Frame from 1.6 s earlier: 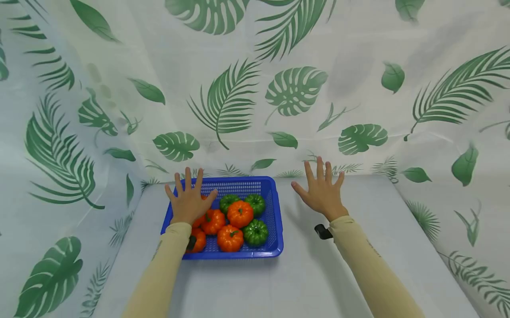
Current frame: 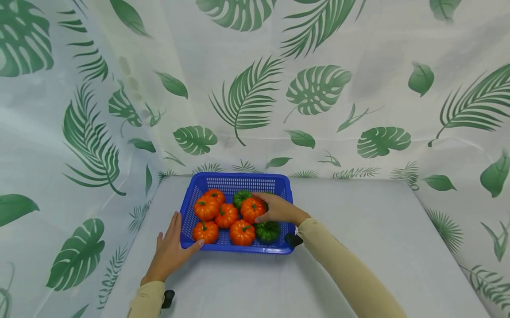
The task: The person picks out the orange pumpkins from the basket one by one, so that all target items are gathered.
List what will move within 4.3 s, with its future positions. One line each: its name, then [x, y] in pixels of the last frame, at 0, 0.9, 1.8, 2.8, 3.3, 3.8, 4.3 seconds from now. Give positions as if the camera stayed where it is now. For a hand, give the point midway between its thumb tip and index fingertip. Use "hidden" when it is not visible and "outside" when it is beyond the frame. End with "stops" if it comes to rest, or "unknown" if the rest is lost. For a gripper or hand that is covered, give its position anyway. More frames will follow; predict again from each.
orange pumpkin: [253, 209] [278, 189] [310, 195] [307, 202] stops
right hand: [260, 206] [285, 187] [318, 193] [317, 181] [298, 175] [265, 181] [241, 188]

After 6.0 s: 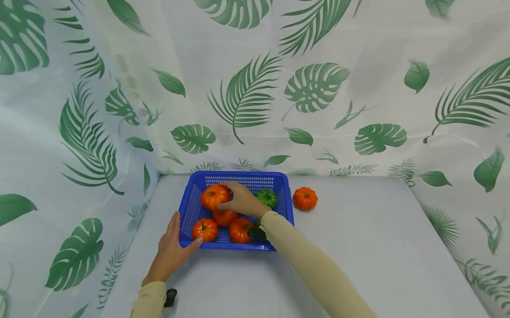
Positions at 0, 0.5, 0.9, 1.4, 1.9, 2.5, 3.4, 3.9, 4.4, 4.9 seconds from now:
orange pumpkin: [215, 198] [244, 191] [269, 186] [294, 189] [309, 202] [311, 222] [317, 223] stops
right hand: [226, 196] [254, 189] [278, 184] [304, 188] [319, 203] [322, 220] [288, 198] [253, 219] [248, 233] [246, 227]

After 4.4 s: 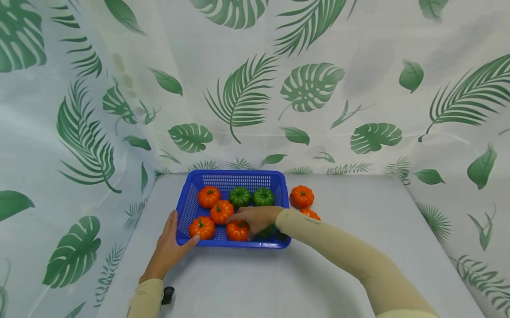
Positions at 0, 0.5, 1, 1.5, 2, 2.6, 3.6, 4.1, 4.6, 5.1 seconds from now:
orange pumpkin: [237, 230] [236, 226] [246, 206] [274, 188] [306, 183] [328, 190] [327, 198] stops
right hand: [244, 231] [242, 226] [251, 204] [280, 183] [313, 180] [337, 188] [321, 170] [271, 178] [242, 197] [229, 210]

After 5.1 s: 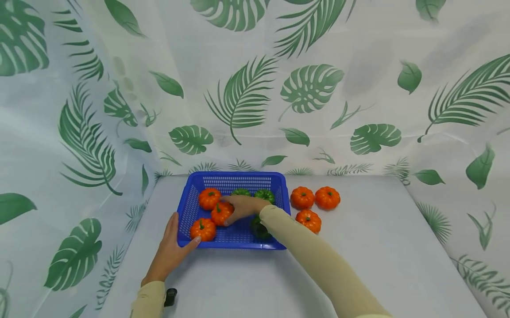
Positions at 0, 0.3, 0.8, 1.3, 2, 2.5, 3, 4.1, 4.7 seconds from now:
orange pumpkin: [222, 213] [222, 214] [226, 206] [246, 194] [287, 188] [324, 198] [337, 219] stops
right hand: [230, 211] [230, 213] [234, 205] [255, 192] [296, 188] [333, 198] [347, 219] [271, 184] [223, 209]

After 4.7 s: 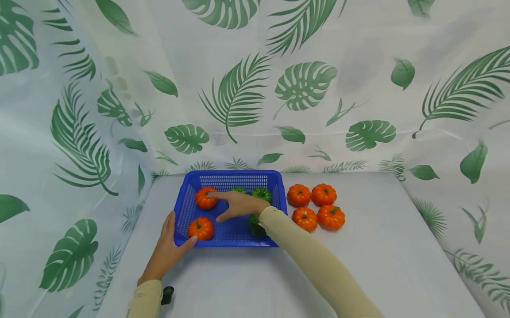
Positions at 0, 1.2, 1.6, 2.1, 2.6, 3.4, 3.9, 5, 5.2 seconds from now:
orange pumpkin: [201, 230] [203, 225] [217, 207] [253, 189] [304, 176] [348, 189] [346, 195] stops
right hand: [220, 208] [210, 223] [226, 205] [262, 187] [312, 175] [359, 187] [359, 183] [262, 174] [245, 182]

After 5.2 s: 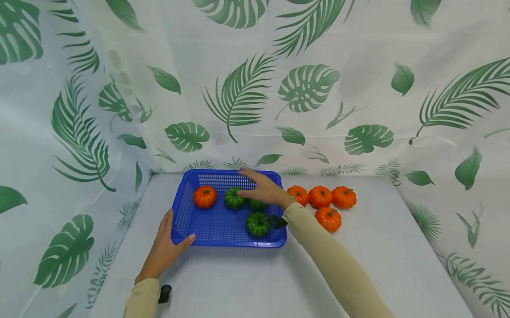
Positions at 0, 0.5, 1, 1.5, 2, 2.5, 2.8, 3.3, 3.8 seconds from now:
orange pumpkin: [205, 197] [205, 197] [203, 196] [203, 197] [207, 190] [233, 181] [251, 179] [282, 183] [331, 196]
right hand: [245, 181] [220, 191] [213, 195] [213, 195] [216, 189] [242, 180] [260, 178] [292, 182] [342, 195]

